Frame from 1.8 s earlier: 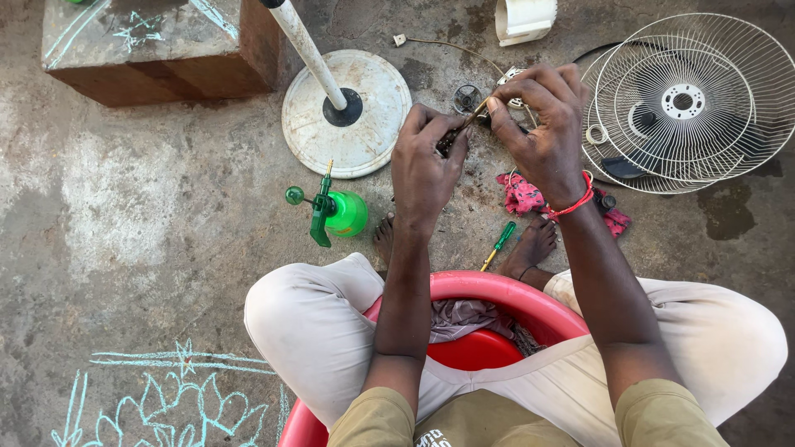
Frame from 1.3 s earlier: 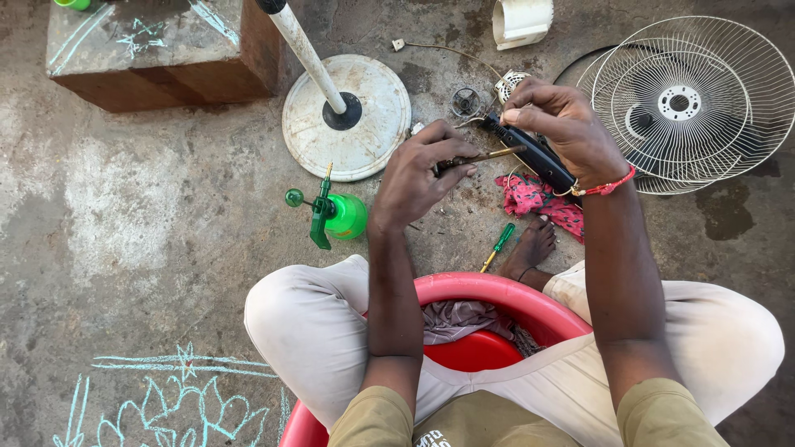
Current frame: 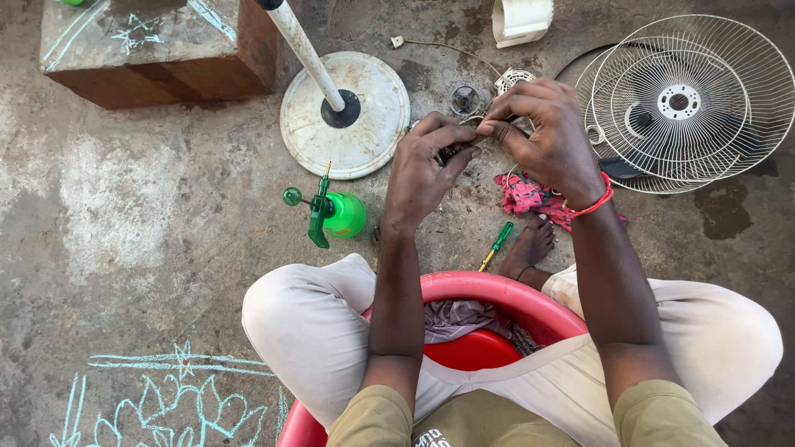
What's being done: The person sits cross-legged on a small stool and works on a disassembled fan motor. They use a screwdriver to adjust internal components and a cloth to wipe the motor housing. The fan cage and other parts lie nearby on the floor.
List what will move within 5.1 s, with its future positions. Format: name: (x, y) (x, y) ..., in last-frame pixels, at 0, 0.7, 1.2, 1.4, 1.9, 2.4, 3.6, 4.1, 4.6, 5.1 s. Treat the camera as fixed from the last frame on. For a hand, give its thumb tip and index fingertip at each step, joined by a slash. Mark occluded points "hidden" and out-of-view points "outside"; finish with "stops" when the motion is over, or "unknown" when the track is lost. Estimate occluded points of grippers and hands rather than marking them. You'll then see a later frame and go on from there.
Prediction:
metal rotor with shaft: (452, 150) (438, 139) (444, 139) (444, 139) (434, 135) (447, 150) (444, 143) (449, 141) (451, 148) (449, 154)
left hand: (477, 155)/(474, 134) (454, 141)/(449, 124) (466, 139)/(460, 123) (464, 135)/(457, 120) (452, 133)/(445, 120) (467, 150)/(464, 132) (468, 136)/(457, 123) (463, 144)/(459, 127) (473, 151)/(467, 135) (472, 155)/(468, 138)
right hand: (481, 129)/(491, 122) (535, 98)/(530, 115) (474, 123)/(473, 119) (477, 118)/(477, 115) (504, 96)/(504, 98) (473, 123)/(483, 110) (471, 119)/(476, 116) (487, 101)/(493, 99) (486, 147)/(484, 97) (493, 144)/(486, 133)

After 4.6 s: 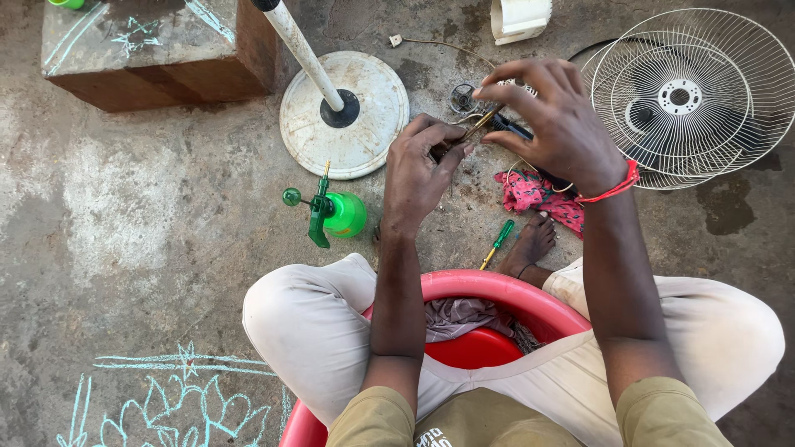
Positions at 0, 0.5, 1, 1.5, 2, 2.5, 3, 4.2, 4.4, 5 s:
metal rotor with shaft: (448, 147) (446, 153) (448, 160) (446, 152) (439, 153) (454, 156) (442, 156) (439, 140) (440, 141) (450, 164)
left hand: (470, 149)/(464, 133) (470, 153)/(466, 136) (473, 172)/(472, 148) (464, 158)/(460, 137) (460, 156)/(456, 138) (465, 164)/(466, 147) (471, 160)/(472, 137) (465, 135)/(452, 117) (467, 136)/(454, 116) (457, 135)/(464, 123)
right hand: (484, 146)/(482, 95) (491, 142)/(483, 132) (506, 156)/(501, 148) (522, 86)/(522, 84) (470, 147)/(468, 132) (483, 144)/(478, 135) (491, 146)/(482, 143) (471, 114)/(475, 114) (490, 98)/(486, 103) (481, 125)/(476, 110)

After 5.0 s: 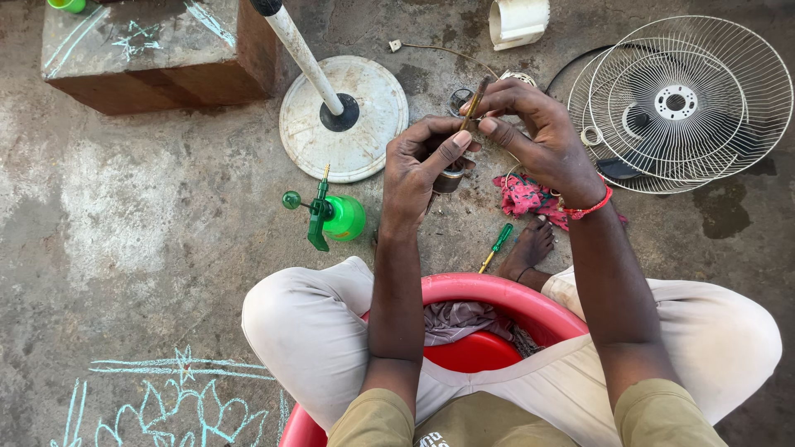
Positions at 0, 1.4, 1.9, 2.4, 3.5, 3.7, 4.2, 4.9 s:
metal rotor with shaft: (452, 166) (461, 170) (465, 172) (463, 155) (467, 176) (465, 187) (463, 182) (452, 168)
left hand: (459, 138)/(465, 126) (459, 135)/(476, 145) (462, 132)/(483, 142) (467, 126)/(479, 125) (491, 164)/(472, 151) (484, 170)/(478, 163) (460, 145)/(476, 159) (451, 133)/(459, 134)
right hand: (482, 128)/(478, 113) (476, 139)/(476, 115) (497, 100)/(481, 109) (483, 127)/(486, 112) (504, 131)/(494, 133) (506, 142)/(499, 140) (514, 119)/(504, 123) (509, 98)/(514, 116)

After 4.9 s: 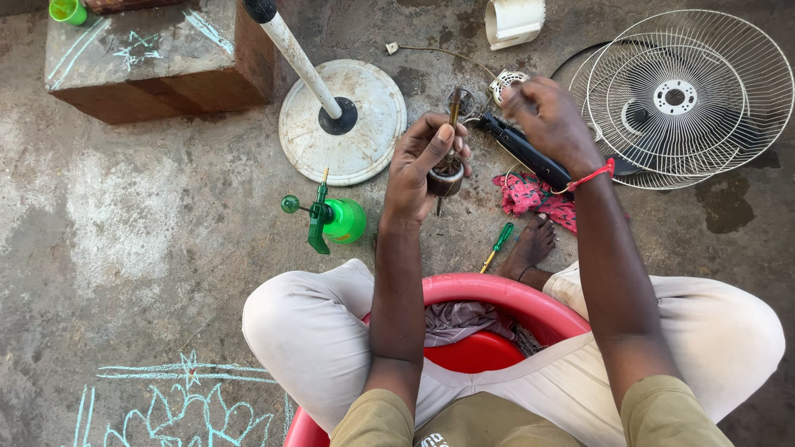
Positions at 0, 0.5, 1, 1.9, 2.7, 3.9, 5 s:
metal rotor with shaft: (446, 168) (445, 135) (450, 127) (446, 132) (444, 136) (451, 142) (472, 203)
left hand: (443, 133)/(453, 133) (427, 119)/(428, 112) (438, 132)/(430, 106) (420, 136)/(418, 123) (429, 142)/(416, 93) (444, 138)/(440, 120) (468, 193)/(474, 189)
right hand: (503, 95)/(509, 113) (457, 159)/(448, 131) (447, 153)/(460, 114) (440, 153)/(455, 113) (465, 142)/(447, 126) (458, 149)/(454, 139) (475, 224)/(483, 181)

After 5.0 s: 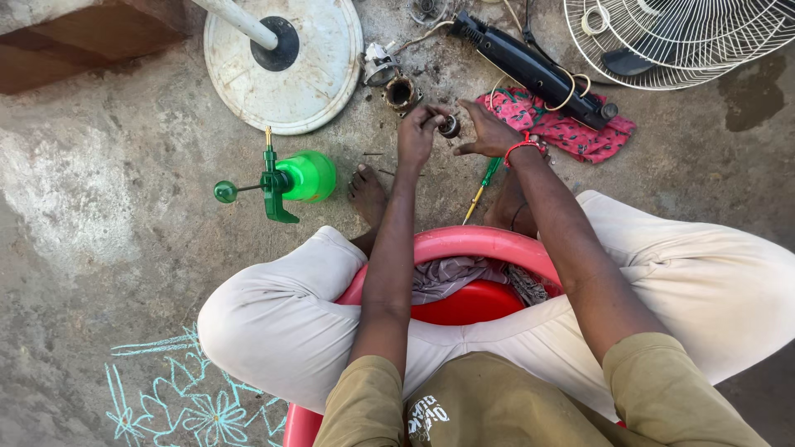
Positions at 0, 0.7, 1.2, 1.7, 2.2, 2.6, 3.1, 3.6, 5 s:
metal rotor with shaft: (448, 125) (462, 113) (509, 108) (504, 101) (501, 108) stops
rusty motor stator: (400, 92) (400, 92) (400, 92) (405, 91) (395, 88) (397, 91) (399, 86) (404, 92) (421, 77)
metal motor housing with white gearbox: (379, 66) (379, 66) (379, 66) (379, 66) (379, 66) (379, 66) (379, 66) (379, 66) (403, 58)
left hand: (441, 117)/(448, 111) (435, 114)/(425, 95) (409, 126)/(374, 108) (403, 113)/(386, 99) (400, 114)/(376, 104) (396, 106)/(383, 103) (395, 87)/(391, 83) (431, 124)/(382, 90) (411, 114)/(420, 86)
right hand: (453, 153)/(459, 97) (451, 134)/(466, 103) (500, 123)/(519, 98) (506, 103)/(512, 94) (515, 132)/(507, 127) (488, 137)/(498, 122) (485, 135)/(493, 127) (477, 124)/(481, 109) (423, 113)/(436, 65)

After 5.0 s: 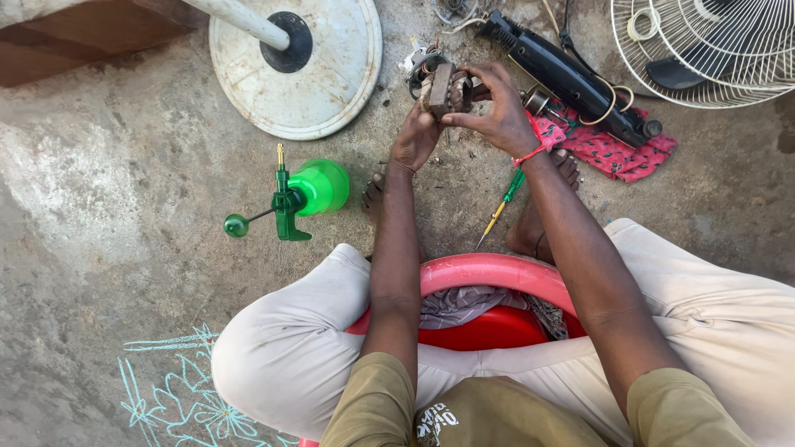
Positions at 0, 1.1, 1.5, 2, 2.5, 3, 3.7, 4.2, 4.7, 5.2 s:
rusty motor stator: (445, 91) (472, 98) (479, 98) (485, 113) (468, 102) (443, 121) stops
green-handled screwdriver: (503, 205) (503, 205) (503, 205) (503, 205) (503, 205) (496, 222) (546, 151) (409, 153) (377, 156) (386, 161)
black fan neck column: (566, 75) hidden hidden (496, 80) (552, 100) (558, 102) (558, 102) (558, 102) (542, 110) (563, 110)
metal motor housing with white gearbox: (424, 67) (413, 122) (419, 125) (429, 125) (407, 108) (432, 106) (432, 106) (432, 106) (396, 116) (430, 97)
left hand: (430, 123)/(440, 86) (421, 121)/(460, 90) (431, 121)/(471, 98) (441, 128)/(479, 102) (459, 122)/(456, 97) (461, 139)/(427, 109) (453, 143)/(431, 118) (418, 137)/(429, 120) (397, 173)/(393, 160) (394, 178)/(392, 163)
right hand: (444, 125)/(462, 69) (475, 115)/(495, 94) (483, 111)/(501, 97) (501, 113)/(501, 102) (559, 150)/(566, 144) (517, 190)/(511, 188) (560, 146)/(566, 125) (445, 166)/(439, 153) (433, 129)/(417, 95) (455, 106)/(462, 105)

